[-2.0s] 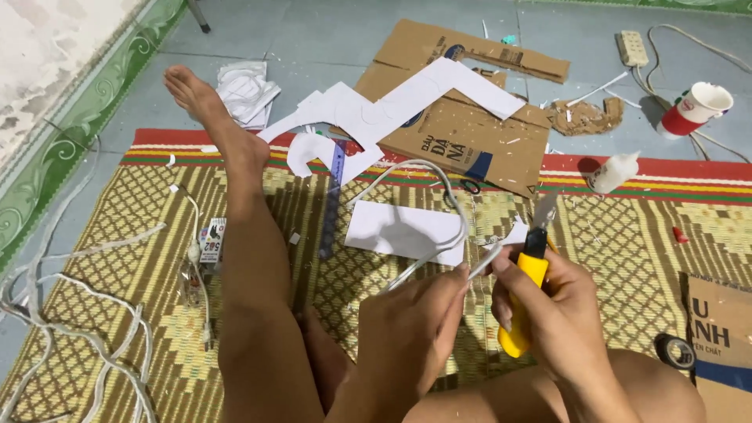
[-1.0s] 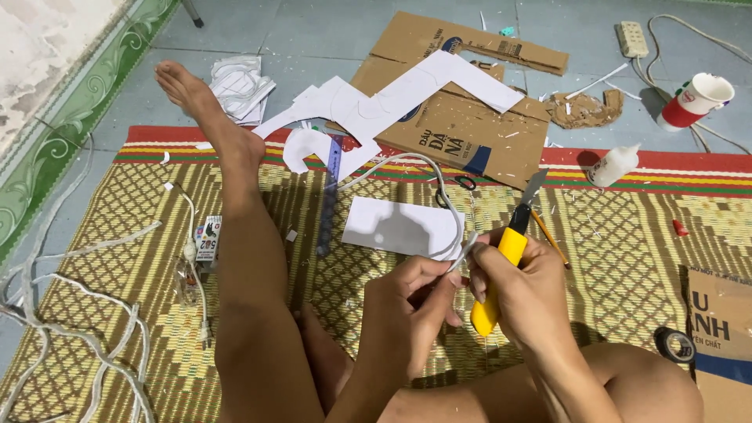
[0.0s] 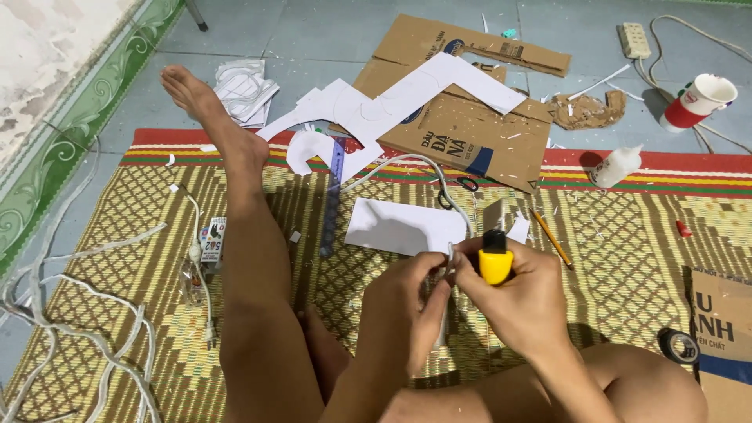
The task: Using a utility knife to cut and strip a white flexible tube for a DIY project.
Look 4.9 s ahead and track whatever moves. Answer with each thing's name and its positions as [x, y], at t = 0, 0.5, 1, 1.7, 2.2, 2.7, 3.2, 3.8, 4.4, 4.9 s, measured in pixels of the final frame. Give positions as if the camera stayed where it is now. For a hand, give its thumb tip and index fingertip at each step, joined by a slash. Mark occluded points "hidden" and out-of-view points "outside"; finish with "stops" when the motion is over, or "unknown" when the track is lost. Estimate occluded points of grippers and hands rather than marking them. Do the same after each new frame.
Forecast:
yellow utility knife: [495, 256] [464, 265] [456, 254] [499, 257] [514, 259] [501, 279] [494, 281] [515, 260] [509, 270] [510, 284]
white flexible tube: [465, 217] [485, 223] [496, 232] [479, 209] [494, 216] [496, 218] [499, 223] [483, 216] [474, 222] [443, 219]
right hand: [461, 266]/[460, 256] [437, 272]/[444, 264] [428, 258]/[432, 256] [461, 264]/[460, 251] [455, 267]/[453, 257] [450, 271]/[453, 252] [448, 270]/[450, 252] [470, 257]/[456, 250] [462, 271]/[457, 267] [506, 282]/[474, 267]

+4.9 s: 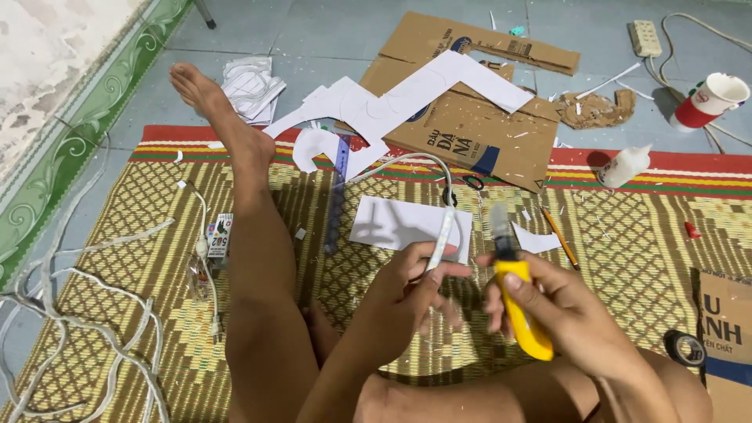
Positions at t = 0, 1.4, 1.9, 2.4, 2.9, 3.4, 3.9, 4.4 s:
yellow utility knife: [513, 282] [475, 292] [472, 296] [468, 299] stops
white flexible tube: [448, 217] [458, 223] [459, 225] stops
right hand: [510, 279]/[478, 265] [471, 304]/[467, 319] [465, 308]/[466, 327] [465, 314]/[472, 339] [459, 312]/[461, 324] stops

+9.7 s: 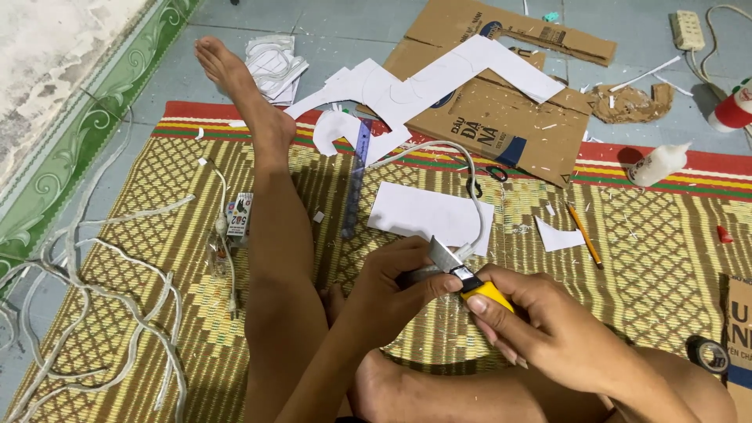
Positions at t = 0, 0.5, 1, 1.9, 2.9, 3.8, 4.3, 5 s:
yellow utility knife: [484, 293] [484, 291] [484, 289] [483, 288] [549, 245] [533, 232] [529, 230] [507, 225]
white flexible tube: [481, 221] [482, 221] [483, 221] [484, 220] [485, 211] [482, 198] stops
left hand: [210, 48]/[199, 48] [213, 49]/[198, 48] [212, 48]/[198, 48] [209, 47]/[200, 48] [205, 49]/[194, 54] [199, 51]/[182, 55] [202, 48]/[191, 56] [206, 52]/[198, 56]
right hand: [474, 305]/[484, 333] [476, 302]/[483, 330] [475, 302]/[480, 326] [474, 297]/[480, 326] [516, 243]/[506, 229] [494, 235]/[490, 243] [496, 236]/[489, 234] [477, 246]/[480, 243]

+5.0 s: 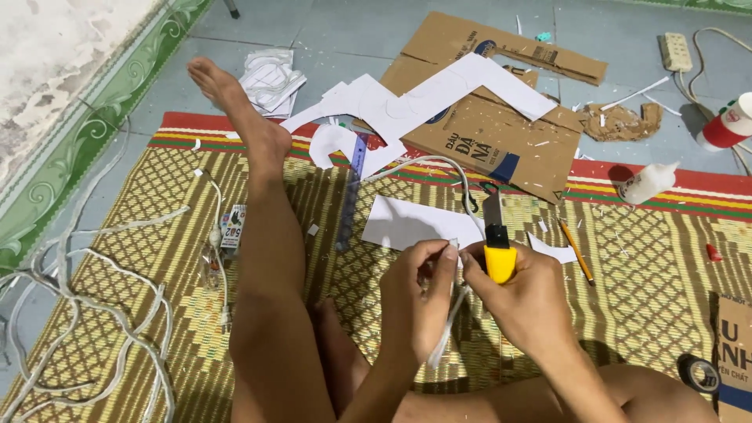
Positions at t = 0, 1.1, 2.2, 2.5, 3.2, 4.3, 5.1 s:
yellow utility knife: [498, 247] [482, 243] [504, 267] [498, 271] [518, 289] [553, 270] [519, 263]
white flexible tube: [472, 217] [469, 201] [473, 302] [474, 313] [465, 284] [540, 218] [510, 190]
left hand: [202, 69]/[194, 70] [203, 63]/[192, 64] [199, 69]/[192, 70] [203, 65]/[197, 66] [406, 232]/[397, 215] [459, 285]/[464, 280] [439, 284]/[442, 279]
right hand: [469, 267]/[472, 263] [457, 262]/[458, 258] [462, 286]/[460, 277] [457, 284]/[455, 278] [473, 297]/[476, 276] [508, 284]/[506, 274] [494, 245]/[486, 219]

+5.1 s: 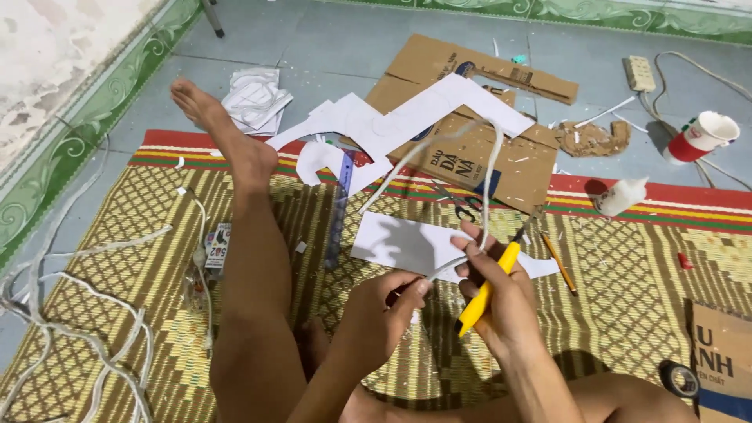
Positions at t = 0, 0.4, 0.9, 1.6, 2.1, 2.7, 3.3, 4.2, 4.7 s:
yellow utility knife: [498, 270] [491, 268] [485, 294] [459, 305] [458, 301] [444, 302] [440, 306] [432, 300] [447, 285]
white flexible tube: [486, 200] [452, 220] [438, 217] [442, 219] [431, 209] [440, 213] [441, 215] [437, 213] [440, 220]
left hand: [421, 292]/[425, 287] [421, 282]/[423, 279] [410, 285]/[420, 257] [405, 283]/[416, 268] [404, 280]/[404, 253] [408, 291]/[410, 258] [405, 296]/[414, 257] [401, 287]/[407, 277] [399, 284]/[407, 268]
right hand: [474, 253]/[466, 228] [468, 253]/[457, 234] [467, 287]/[454, 288] [456, 311]/[441, 308] [458, 302]/[440, 295] [438, 302]/[433, 322] [430, 310]/[428, 332] [426, 307]/[419, 298] [439, 291]/[428, 298]

